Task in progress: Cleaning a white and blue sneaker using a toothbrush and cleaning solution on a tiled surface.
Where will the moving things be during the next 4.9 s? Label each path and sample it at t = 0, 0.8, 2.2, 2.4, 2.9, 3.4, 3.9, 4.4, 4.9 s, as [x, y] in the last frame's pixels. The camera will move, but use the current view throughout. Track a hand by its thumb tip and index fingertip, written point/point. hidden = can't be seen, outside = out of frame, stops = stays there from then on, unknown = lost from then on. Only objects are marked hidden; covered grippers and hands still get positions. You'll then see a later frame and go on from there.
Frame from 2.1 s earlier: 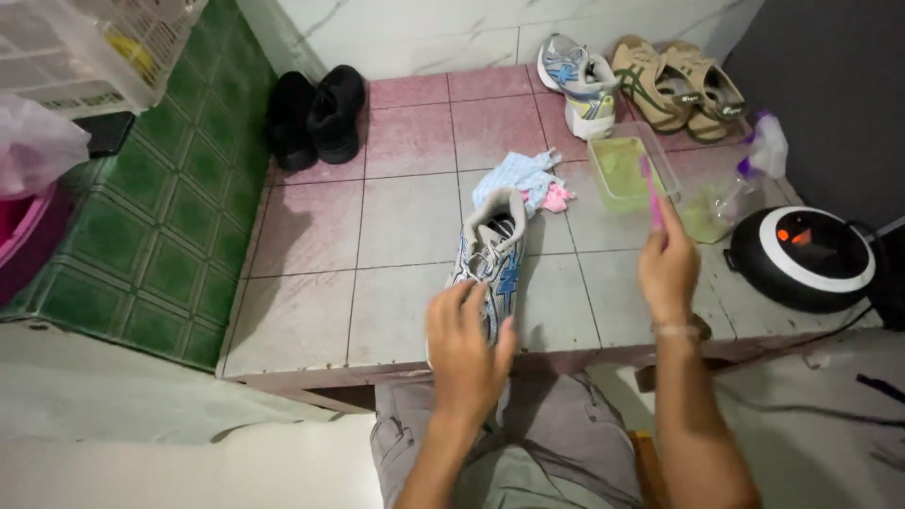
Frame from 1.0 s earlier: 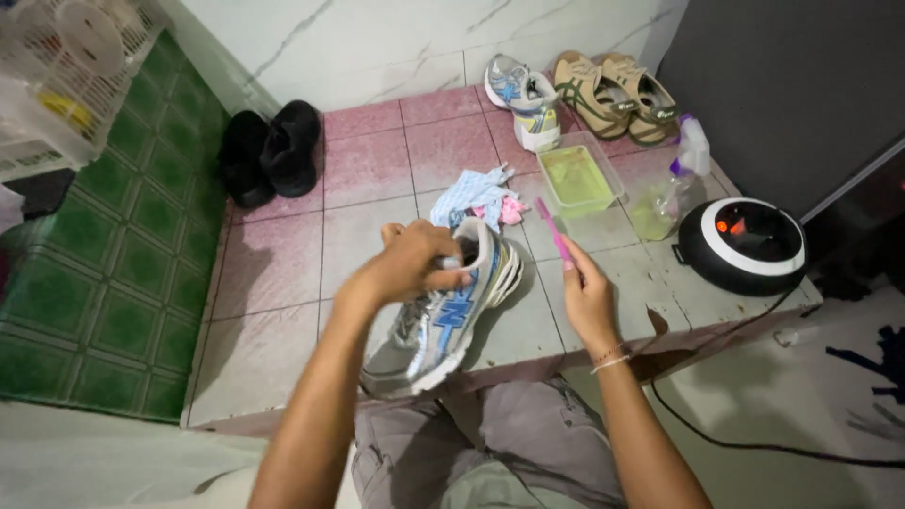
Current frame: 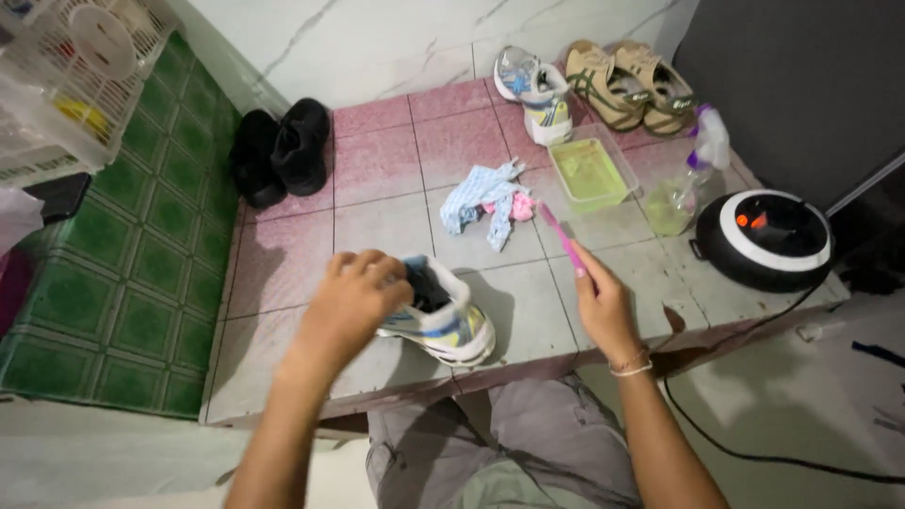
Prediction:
white and blue sneaker: [428, 311] [428, 336] [403, 300] [408, 296] [408, 296] [408, 296] [405, 292] [450, 297] [445, 296]
pink toothbrush: [564, 240] [476, 381] [607, 186] [599, 184] [610, 180] [600, 180] [557, 228] [589, 202] [468, 312]
left hand: [392, 303]/[404, 299] [386, 319]/[408, 350] [418, 344]/[422, 350] [518, 460]/[522, 469] unknown
right hand: [582, 275]/[572, 242] [536, 373]/[500, 365] [617, 220]/[611, 191] [621, 212]/[609, 187] [627, 204]/[617, 181] [610, 229]/[602, 199] [575, 265]/[568, 235] [592, 243]/[589, 212] [488, 351]/[471, 325]

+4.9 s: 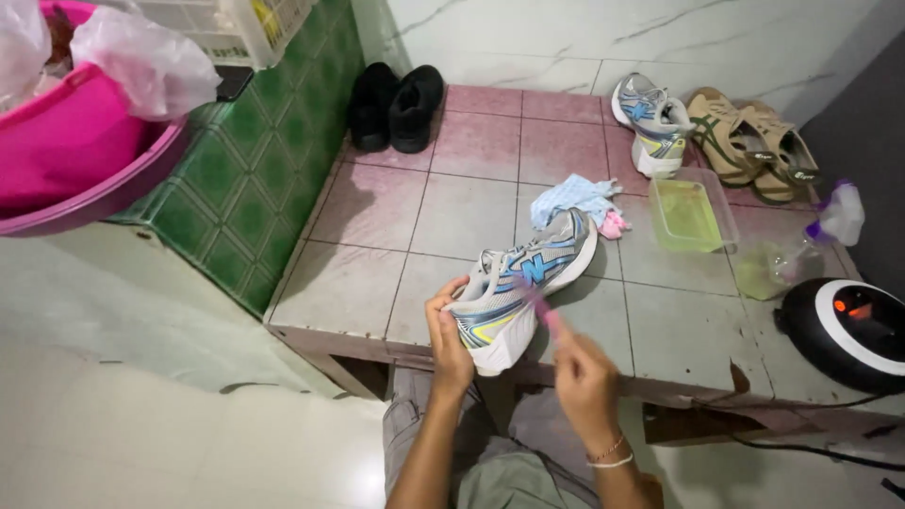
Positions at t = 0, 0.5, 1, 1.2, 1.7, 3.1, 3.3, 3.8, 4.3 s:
pink toothbrush: [543, 308] [567, 313] [522, 325] [520, 318] [566, 307] [527, 324] [484, 326] [511, 317] [521, 329]
left hand: [443, 313]/[459, 301] [450, 315]/[462, 303] [464, 314]/[462, 309] [457, 308]/[449, 292] [449, 304]/[447, 280] [438, 311]/[448, 308] [444, 315]/[454, 308] [451, 315]/[456, 304] [461, 323]/[461, 308]
right hand: [550, 351]/[543, 320] [564, 345]/[564, 317] [541, 353]/[530, 331] [551, 345]/[546, 319] [568, 336]/[567, 307] [568, 353]/[544, 321] [545, 347]/[513, 321] [554, 334]/[531, 317] [554, 347]/[535, 328]

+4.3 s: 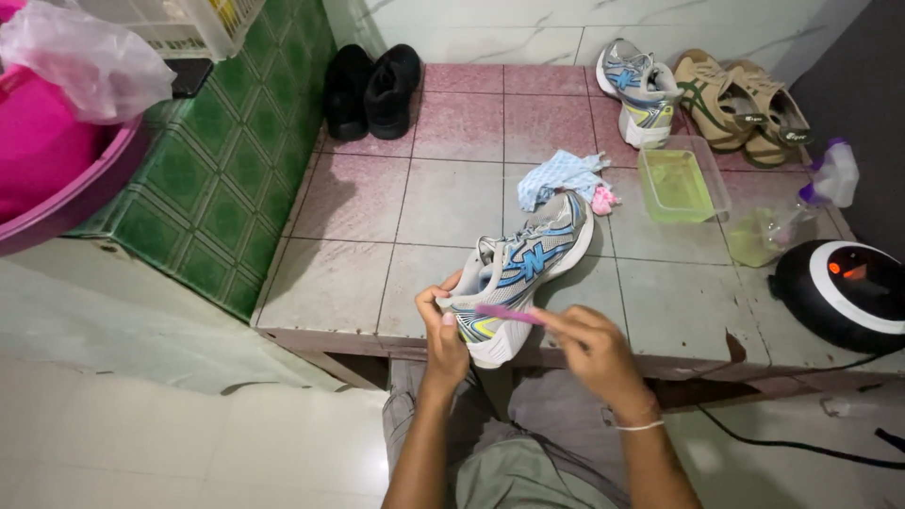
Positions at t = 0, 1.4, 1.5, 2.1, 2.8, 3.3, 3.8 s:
pink toothbrush: [515, 315] [707, 212] [703, 203] [651, 250] [581, 275] [598, 274] [596, 277]
left hand: [452, 313]/[452, 298] [467, 317]/[465, 297] [468, 317]/[466, 297] [458, 314]/[460, 297] [485, 312]/[456, 292] [500, 322]/[464, 282] [491, 319]/[475, 284]
right hand: [549, 331]/[529, 313] [711, 247]/[707, 201] [707, 243]/[693, 207] [658, 288]/[659, 258] [600, 299]/[593, 273] [604, 300]/[596, 276] [605, 304]/[600, 278]

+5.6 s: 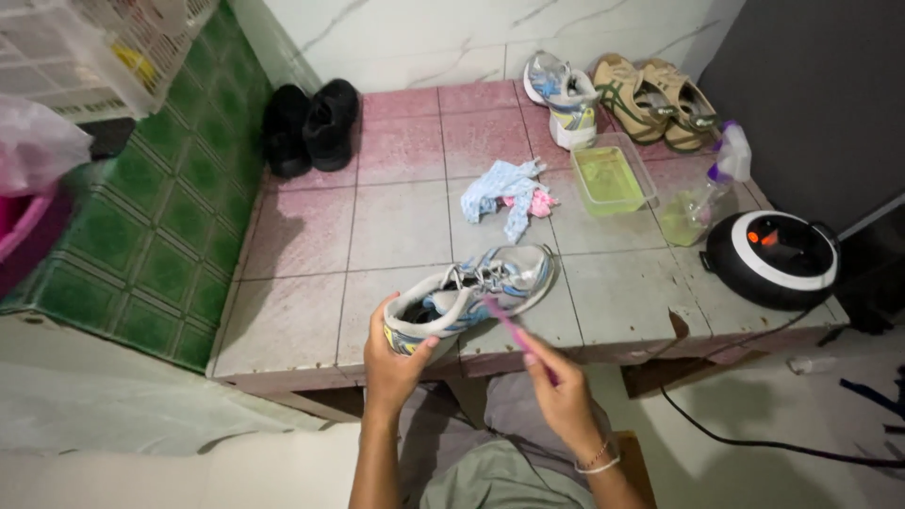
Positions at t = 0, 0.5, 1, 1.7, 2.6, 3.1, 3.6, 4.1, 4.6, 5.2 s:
pink toothbrush: [515, 334] [551, 318] [541, 312] [509, 302] [506, 304] [499, 306] [513, 308] [542, 325] [521, 318] [524, 310]
left hand: [436, 338]/[397, 297] [431, 331]/[395, 296] [440, 334]/[395, 295] [407, 310]/[398, 298] [415, 313]/[394, 293] stops
right hand: [531, 359]/[526, 330] [557, 353]/[556, 324] [548, 345]/[541, 320] [537, 341]/[527, 310] [531, 331]/[515, 308] [527, 337]/[512, 314] [528, 339]/[515, 316] [560, 349]/[546, 327] [543, 343]/[528, 322] [548, 328]/[533, 308]

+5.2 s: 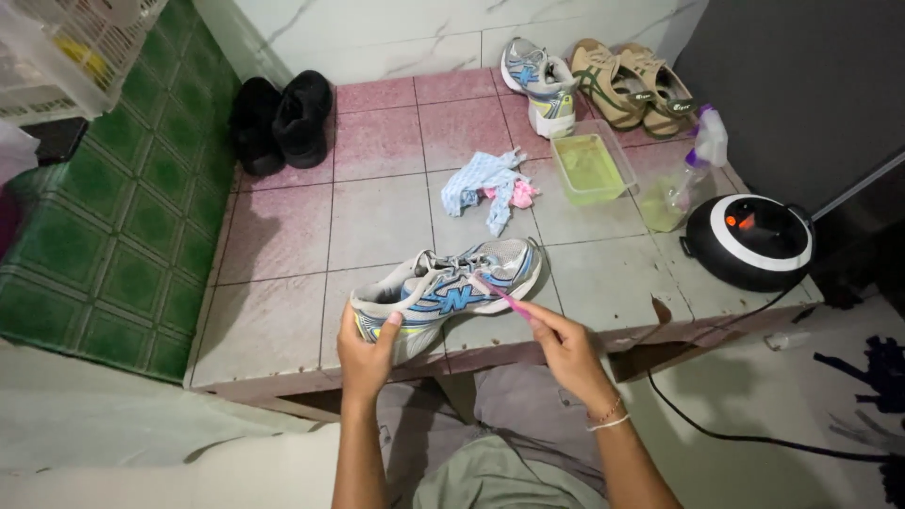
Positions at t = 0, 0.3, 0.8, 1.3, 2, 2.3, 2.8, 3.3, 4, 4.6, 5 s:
pink toothbrush: [509, 300] [510, 303] [592, 236] [603, 184] [598, 190] [594, 221] [568, 276] [568, 284] stops
left hand: [404, 312]/[367, 286] [404, 312]/[370, 286] [404, 316]/[372, 288] [397, 315]/[379, 288] [404, 314]/[373, 289] [400, 311]/[365, 286] [395, 311]/[360, 287] [386, 305]/[375, 291] stops
right hand: [534, 316]/[518, 297] [535, 320]/[520, 301] [602, 274]/[594, 247] [619, 206]/[603, 186] [609, 217]/[602, 191] [597, 252]/[595, 221] [579, 303]/[568, 282] stops

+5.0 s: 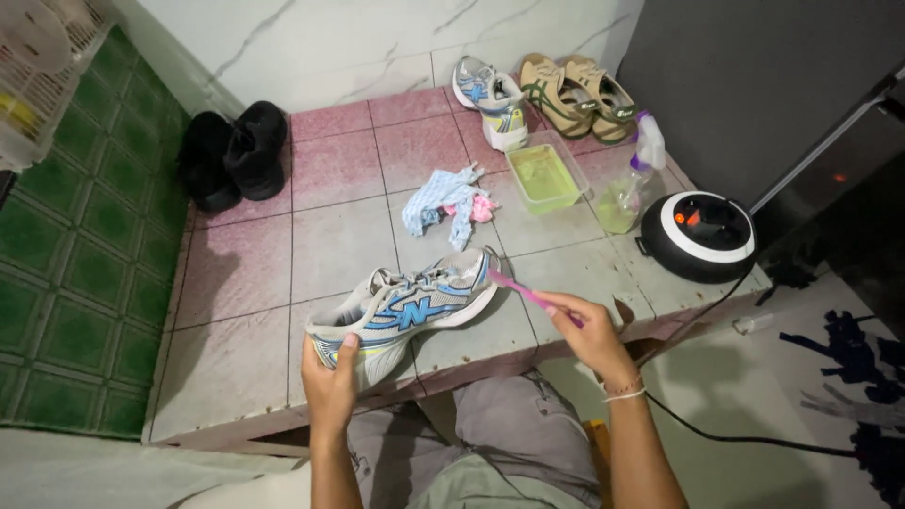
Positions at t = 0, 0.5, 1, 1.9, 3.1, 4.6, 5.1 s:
pink toothbrush: [530, 294] [533, 286] [532, 282] [568, 189] [485, 280] [514, 301] [515, 313]
left hand: [349, 335]/[337, 319] [351, 335]/[339, 318] [350, 335]/[338, 318] [390, 366]/[348, 326] [385, 364]/[346, 328] [393, 365]/[346, 326] [393, 365]/[346, 326]
right hand: [549, 310]/[536, 290] [548, 311]/[538, 288] [550, 310]/[539, 288] [580, 223]/[571, 199] [507, 303]/[491, 283] [532, 326]/[517, 305] [535, 343]/[522, 320]

